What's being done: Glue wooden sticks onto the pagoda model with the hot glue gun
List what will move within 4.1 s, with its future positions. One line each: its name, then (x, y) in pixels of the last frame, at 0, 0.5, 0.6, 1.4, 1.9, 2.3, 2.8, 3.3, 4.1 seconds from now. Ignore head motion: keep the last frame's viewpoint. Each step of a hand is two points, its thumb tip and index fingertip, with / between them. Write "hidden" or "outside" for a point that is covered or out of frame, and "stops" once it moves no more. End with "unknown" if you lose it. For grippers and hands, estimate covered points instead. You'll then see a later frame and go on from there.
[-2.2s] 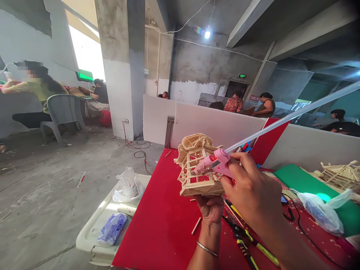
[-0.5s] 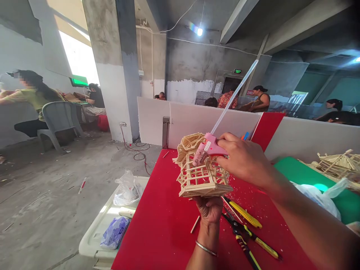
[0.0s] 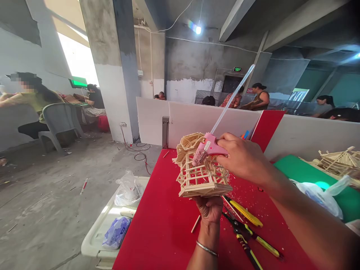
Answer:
wooden stick pagoda model: (200, 168) (201, 168) (201, 168) (196, 167) (197, 168) (197, 168) (194, 163) (182, 146) (194, 156)
pink hot glue gun: (207, 147) (208, 146) (208, 146) (199, 146) (200, 145) (201, 147) (207, 142) (254, 132) (255, 148)
left hand: (199, 191)/(201, 187) (199, 192)/(202, 188) (199, 192)/(201, 188) (197, 191)/(197, 186) (199, 189)/(202, 186) (201, 188)/(206, 185) (192, 189)/(197, 176) (182, 167)/(187, 166) (179, 171)/(176, 174)
right hand: (220, 152)/(220, 152) (221, 155)/(218, 150) (220, 155)/(218, 150) (211, 153)/(210, 151) (212, 153)/(211, 153) (213, 154)/(213, 154) (216, 155)/(217, 151) (255, 146)/(259, 143) (261, 158)/(265, 155)

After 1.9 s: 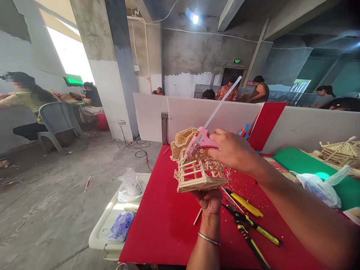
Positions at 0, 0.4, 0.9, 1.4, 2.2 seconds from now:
wooden stick pagoda model: (197, 163) (197, 163) (195, 158) (182, 141) (194, 151)
pink hot glue gun: (200, 140) (201, 142) (207, 137) (255, 125) (256, 141)
left hand: (199, 184)/(203, 180) (201, 182)/(207, 179) (192, 184)/(198, 171) (182, 162)/(187, 161) (179, 166)/(176, 170)
right hand: (212, 147)/(211, 147) (213, 148)/(213, 148) (216, 149)/(217, 145) (255, 139)/(260, 135) (262, 150)/(265, 147)

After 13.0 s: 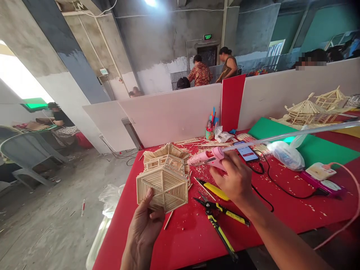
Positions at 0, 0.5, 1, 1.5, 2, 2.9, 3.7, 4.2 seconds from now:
wooden stick pagoda model: (164, 178) (163, 180) (165, 175) (166, 175) (168, 175) (164, 172) (158, 173) (149, 177)
pink hot glue gun: (211, 157) (201, 154) (184, 153) (176, 156) (179, 158) (185, 165) (185, 169) (187, 168)
left hand: (153, 192)/(150, 189) (155, 195)/(154, 194) (165, 196)/(163, 187) (169, 196)/(167, 190) (170, 197)/(169, 191) (161, 201)/(164, 189) (155, 208)/(158, 194) (148, 214)/(149, 201)
right hand: (215, 163)/(214, 154) (205, 160)/(202, 151) (185, 161)/(184, 155) (177, 166)/(177, 161) (179, 167)/(182, 165) (185, 172)/(187, 166) (185, 176)/(187, 176) (187, 174)/(189, 173)

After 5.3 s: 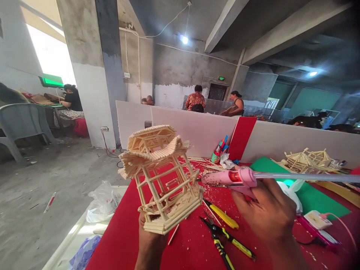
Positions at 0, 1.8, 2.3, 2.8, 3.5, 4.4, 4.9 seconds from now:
wooden stick pagoda model: (162, 178) hidden hidden (171, 175) (171, 176) (171, 179) (169, 181)
pink hot glue gun: (235, 179) (245, 213) (247, 211) (256, 217) (234, 195) (248, 193) (248, 193)
right hand: (240, 183)/(239, 174) (244, 222)/(251, 216) (251, 218)/(253, 215) (266, 231)/(266, 229) (238, 204)/(239, 204) (210, 181)/(202, 178) (208, 182)/(201, 181)

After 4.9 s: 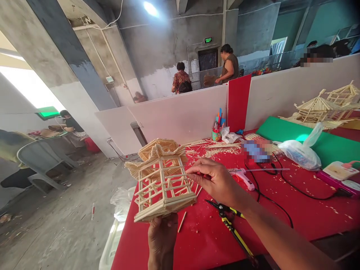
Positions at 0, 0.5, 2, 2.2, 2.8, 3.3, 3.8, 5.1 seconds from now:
wooden stick pagoda model: (161, 180) (162, 180) (166, 175) (165, 175) (167, 172) (169, 171) (170, 170) (174, 171)
left hand: (159, 216)/(154, 206) (159, 217)/(154, 206) (163, 204)/(160, 199) (162, 203)/(160, 199) (164, 200)/(163, 194) (166, 200)/(164, 193) (168, 197)/(165, 191) (169, 204)/(167, 196)
right hand: (190, 177)/(185, 175) (194, 180)/(179, 175) (196, 181)/(179, 172) (195, 181)/(178, 172) (197, 180)/(180, 171) (200, 181)/(181, 170) (202, 180)/(182, 169) (214, 185)/(192, 172)

